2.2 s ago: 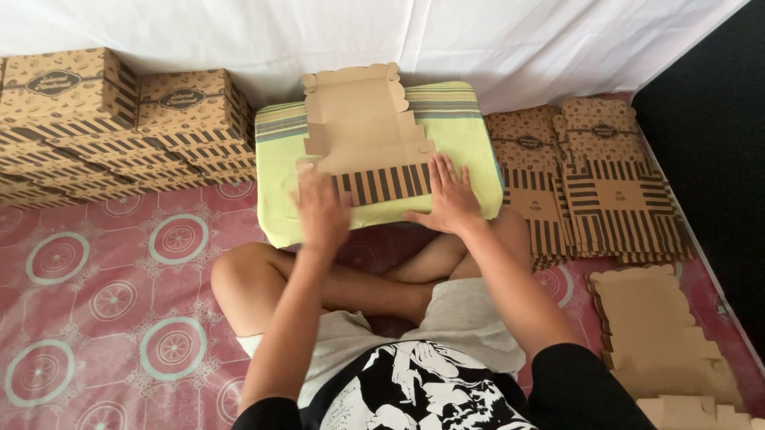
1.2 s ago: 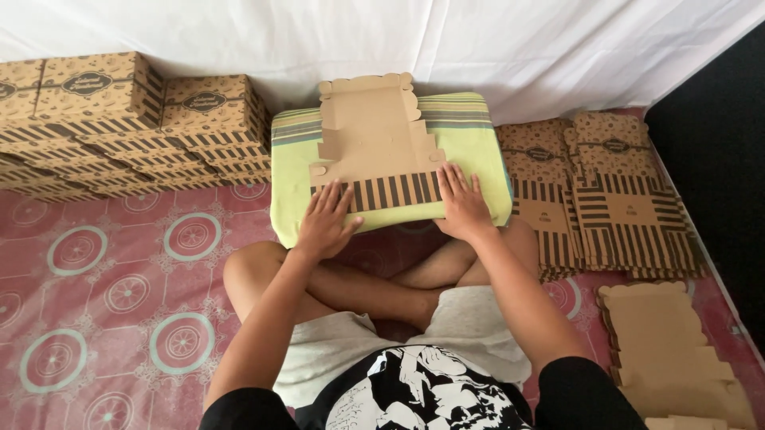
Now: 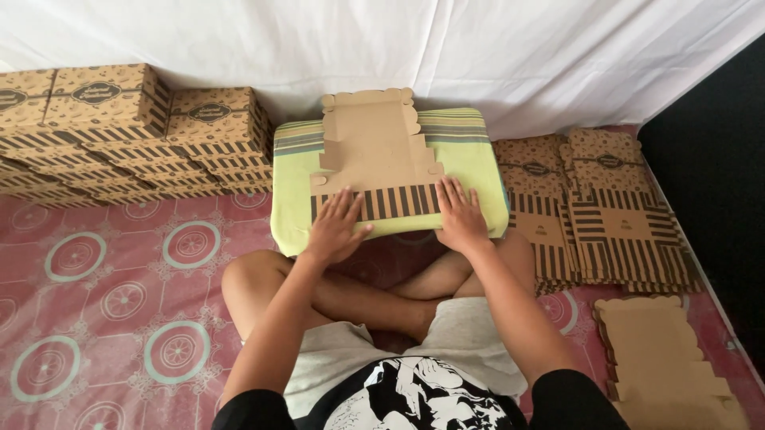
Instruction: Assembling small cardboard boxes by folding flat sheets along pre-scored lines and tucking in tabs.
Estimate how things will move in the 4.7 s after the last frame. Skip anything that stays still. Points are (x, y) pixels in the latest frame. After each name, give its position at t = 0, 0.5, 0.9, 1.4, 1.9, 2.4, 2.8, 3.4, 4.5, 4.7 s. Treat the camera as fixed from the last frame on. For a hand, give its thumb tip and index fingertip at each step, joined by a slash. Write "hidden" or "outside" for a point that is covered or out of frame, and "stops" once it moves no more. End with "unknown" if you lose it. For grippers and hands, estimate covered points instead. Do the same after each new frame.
left hand: (372, 224)/(359, 195) (332, 220)/(322, 196) (323, 216)/(321, 196) (323, 215)/(320, 196) (322, 217)/(320, 198) (317, 215)/(315, 195) (375, 187)/(373, 166) (410, 215)/(401, 187) (444, 223)/(438, 189) (416, 228)/(411, 196)
right hand: (443, 227)/(438, 182) (332, 235)/(346, 185) (343, 234)/(346, 196) (427, 207)/(450, 181) (318, 241)/(321, 194) (395, 221)/(408, 186) (421, 230)/(441, 184) (422, 235)/(437, 186) (434, 234)/(440, 189) (435, 235)/(438, 187)

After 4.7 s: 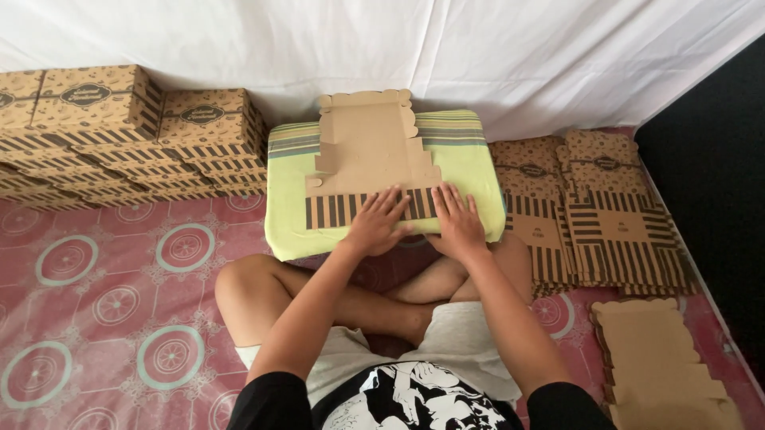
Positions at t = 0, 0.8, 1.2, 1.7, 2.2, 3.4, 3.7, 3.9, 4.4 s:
left hand: (413, 229)/(407, 197) (316, 220)/(308, 200) (315, 220)/(309, 198) (310, 221)/(309, 199) (310, 221)/(308, 201) (430, 224)/(417, 192) (401, 224)/(384, 196) (375, 227)/(357, 201) (328, 228)/(304, 202)
right hand: (431, 237)/(434, 189) (418, 242)/(435, 190) (317, 256)/(325, 192) (331, 246)/(336, 201) (384, 232)/(403, 195) (418, 245)/(431, 190) (413, 242)/(430, 191) (411, 243)/(428, 192) (407, 241)/(431, 189)

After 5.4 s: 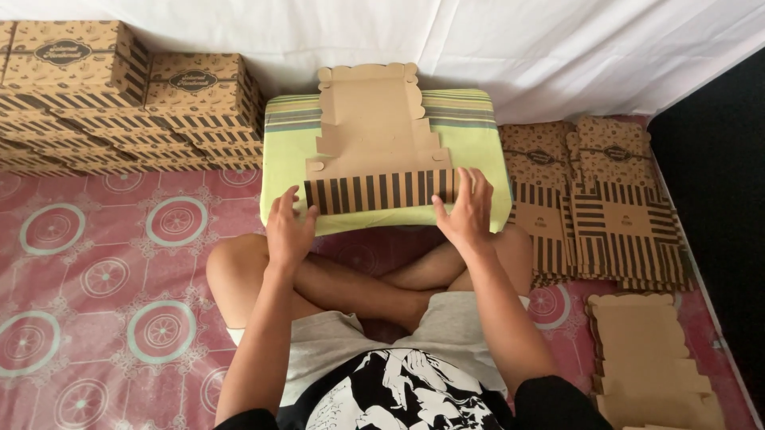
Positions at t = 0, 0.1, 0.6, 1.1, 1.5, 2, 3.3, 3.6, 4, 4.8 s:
striped brown cardboard box blank: (375, 142) (372, 143) (365, 139) (368, 147) (366, 144) (368, 155) (380, 157) (379, 159) (381, 162) (380, 153)
left hand: (315, 211)/(298, 190) (322, 213)/(305, 187) (330, 211)/(315, 193) (327, 213)/(316, 196) (330, 220)/(301, 189) (316, 219)/(290, 198) (319, 165)/(301, 149) (334, 167)/(324, 166) (341, 170)/(310, 157) (318, 187)/(304, 167)
right hand: (434, 198)/(457, 166) (421, 200)/(439, 167) (340, 223)/(347, 176) (399, 213)/(418, 178) (427, 199)/(450, 181) (445, 207)/(465, 183) (447, 162)/(461, 158) (430, 154)/(458, 137) (432, 166)/(454, 139) (433, 166)/(455, 143)

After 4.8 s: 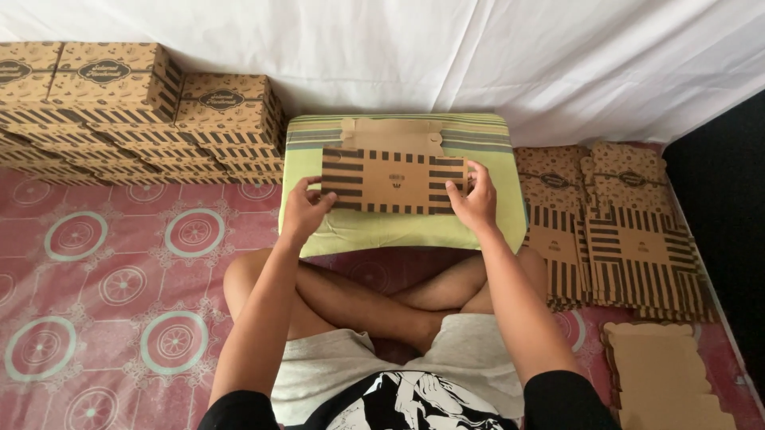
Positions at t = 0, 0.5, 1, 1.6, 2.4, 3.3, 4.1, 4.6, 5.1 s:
left hand: (333, 199)/(321, 180) (412, 195)/(398, 164) (436, 196)/(422, 169) (339, 180)/(327, 158) (444, 189)/(444, 166) (345, 182)/(341, 160) (334, 190)/(331, 176) (333, 188)/(332, 170) (342, 195)/(332, 169)
right hand: (445, 184)/(467, 162) (434, 193)/(432, 176) (441, 194)/(432, 174) (437, 192)/(429, 173) (438, 197)/(436, 178) (432, 192)/(432, 172) (333, 186)/(325, 169) (357, 201)/(364, 176) (448, 186)/(470, 168)

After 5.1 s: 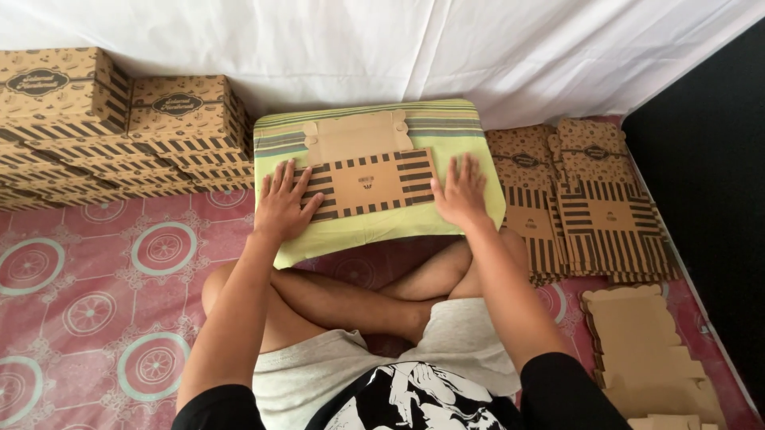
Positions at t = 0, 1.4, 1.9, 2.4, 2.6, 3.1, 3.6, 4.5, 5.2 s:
left hand: (324, 197)/(310, 171) (316, 191)/(309, 170) (441, 187)/(442, 160) (435, 173)/(418, 146) (402, 170)/(387, 145) (340, 184)/(314, 159) (448, 183)/(446, 154) (336, 197)/(330, 173) (312, 196)/(314, 171)
right hand: (430, 177)/(449, 156) (415, 185)/(429, 155) (430, 196)/(428, 165) (422, 191)/(424, 161) (421, 190)/(423, 160) (420, 192)/(422, 160) (432, 191)/(426, 163) (417, 184)/(418, 160) (307, 192)/(307, 161)

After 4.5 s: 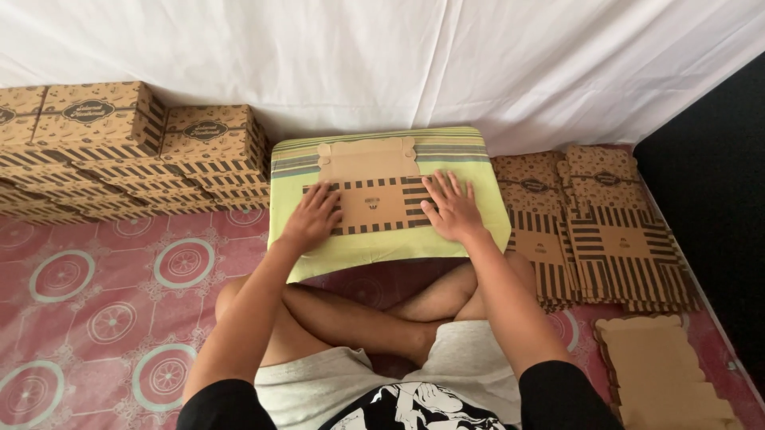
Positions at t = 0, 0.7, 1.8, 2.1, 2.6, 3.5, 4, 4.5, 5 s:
left hand: (343, 214)/(339, 192) (320, 213)/(324, 190) (326, 209)/(325, 188) (325, 209)/(324, 189) (437, 201)/(436, 177) (330, 212)/(323, 190) stops
right hand: (421, 203)/(423, 180) (315, 209)/(317, 181) (416, 205)/(433, 179) (426, 203)/(437, 178) (434, 204)/(431, 184) (428, 203)/(426, 183) (340, 200)/(345, 175) (350, 215)/(357, 190) (418, 204)/(424, 180)

